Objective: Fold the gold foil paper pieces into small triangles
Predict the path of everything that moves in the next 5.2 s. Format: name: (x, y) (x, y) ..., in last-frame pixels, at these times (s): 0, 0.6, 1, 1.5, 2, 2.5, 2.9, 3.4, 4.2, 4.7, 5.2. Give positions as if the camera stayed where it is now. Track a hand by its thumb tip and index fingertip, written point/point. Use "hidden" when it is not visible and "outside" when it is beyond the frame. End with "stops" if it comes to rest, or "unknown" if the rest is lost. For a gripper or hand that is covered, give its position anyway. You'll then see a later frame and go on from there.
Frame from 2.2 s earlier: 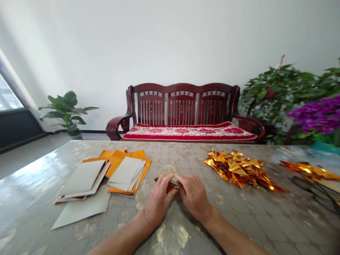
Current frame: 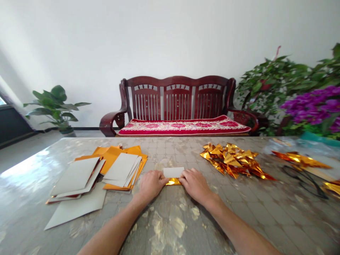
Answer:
gold foil paper sheet with pale backing: (173, 176) (173, 177) (174, 175) (174, 176) (175, 175) (174, 184) (174, 185) (172, 188) (174, 181) (174, 179) (174, 175)
left hand: (168, 178)/(161, 184) (166, 179)/(164, 179) (171, 185)/(175, 186) (170, 191)/(173, 189) (168, 189)/(169, 187) (165, 179)/(169, 173) (163, 178)/(169, 172) (160, 175)/(167, 170) (170, 189)/(172, 184) (172, 192)/(171, 185) (168, 181)/(169, 184)
right hand: (180, 178)/(182, 181) (181, 178)/(182, 178) (183, 177)/(180, 172) (178, 177)/(180, 166) (185, 176)/(181, 171) (183, 182)/(174, 184) (180, 180)/(171, 181) (176, 182)/(169, 183) (179, 181)/(177, 179) (184, 181)/(177, 178) (185, 180)/(182, 176)

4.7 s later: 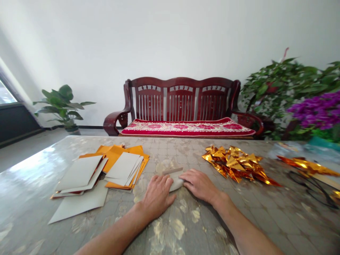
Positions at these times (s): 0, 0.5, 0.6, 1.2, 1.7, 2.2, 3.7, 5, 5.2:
gold foil paper sheet with pale backing: (175, 181) (175, 176) (175, 176) (173, 177) (174, 177) (172, 178) (175, 176) (171, 175) (172, 174)
left hand: (173, 193)/(172, 187) (169, 182)/(170, 186) (169, 182)/(169, 187) (167, 179)/(164, 183) (166, 178)/(163, 182) (164, 177)/(162, 181) (170, 186)/(174, 183) (175, 193)/(172, 181) (174, 197)/(171, 180)
right hand: (185, 183)/(178, 179) (186, 181)/(183, 177) (184, 176)/(184, 179) (181, 173)/(182, 176) (181, 173)/(182, 176) (180, 173)/(181, 175) (183, 172)/(184, 171) (178, 187)/(176, 174) (180, 184)/(178, 172)

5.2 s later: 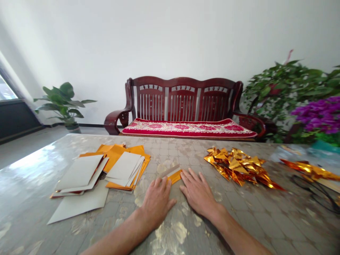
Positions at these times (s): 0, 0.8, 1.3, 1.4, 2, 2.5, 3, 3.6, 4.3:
left hand: (176, 199)/(172, 182) (170, 192)/(173, 188) (165, 184)/(171, 187) (166, 184)/(170, 187) (171, 183)/(169, 188) (159, 182)/(168, 181) (162, 182)/(170, 182) (167, 181)/(169, 181) (168, 180)/(169, 183)
right hand: (182, 186)/(180, 174) (180, 184)/(176, 174) (175, 183)/(174, 184) (175, 183)/(175, 184) (177, 181)/(177, 183) (175, 182)/(173, 182) (175, 178)/(176, 182) (177, 175)/(177, 178) (175, 181)/(176, 183)

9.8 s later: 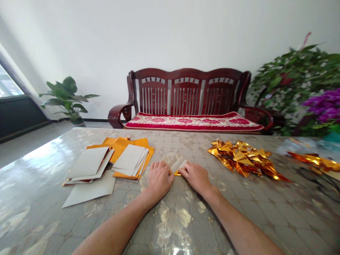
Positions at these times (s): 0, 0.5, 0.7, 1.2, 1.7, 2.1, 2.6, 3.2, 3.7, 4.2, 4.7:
gold foil paper sheet with pale backing: (177, 168) (177, 167) (177, 167) (178, 167) (178, 167) (178, 168) (180, 168) (182, 171) (182, 172) (183, 174) (183, 176)
left hand: (170, 172)/(169, 174) (171, 171)/(169, 173) (170, 172)/(169, 173) (172, 172)/(170, 174) (172, 172)/(169, 174) (174, 173)/(175, 173) (175, 179)/(178, 180) (181, 181)/(179, 183) (182, 183)/(184, 181) (184, 185)/(185, 183) (183, 186)/(182, 177)
right hand: (181, 169)/(185, 173) (180, 168)/(184, 172) (181, 169)/(184, 172) (181, 169)/(184, 172) (180, 168)/(184, 172) (181, 168)/(185, 170) (182, 167)/(186, 170) (187, 164)/(187, 166) (188, 165)/(189, 166) (187, 168)/(186, 164) (187, 169)/(185, 169)

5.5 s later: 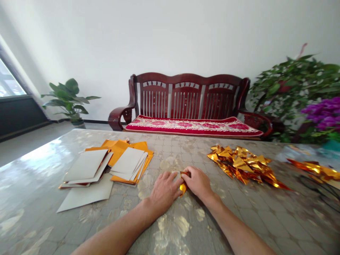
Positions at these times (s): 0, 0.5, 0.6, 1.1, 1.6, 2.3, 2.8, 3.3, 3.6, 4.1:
right hand: (185, 174)/(184, 174) (185, 176)/(180, 177) (185, 177)/(180, 177) (183, 177)/(181, 180) (182, 178)/(181, 180) (183, 177)/(182, 180) (183, 178)/(181, 180) (184, 178)/(181, 181) stops

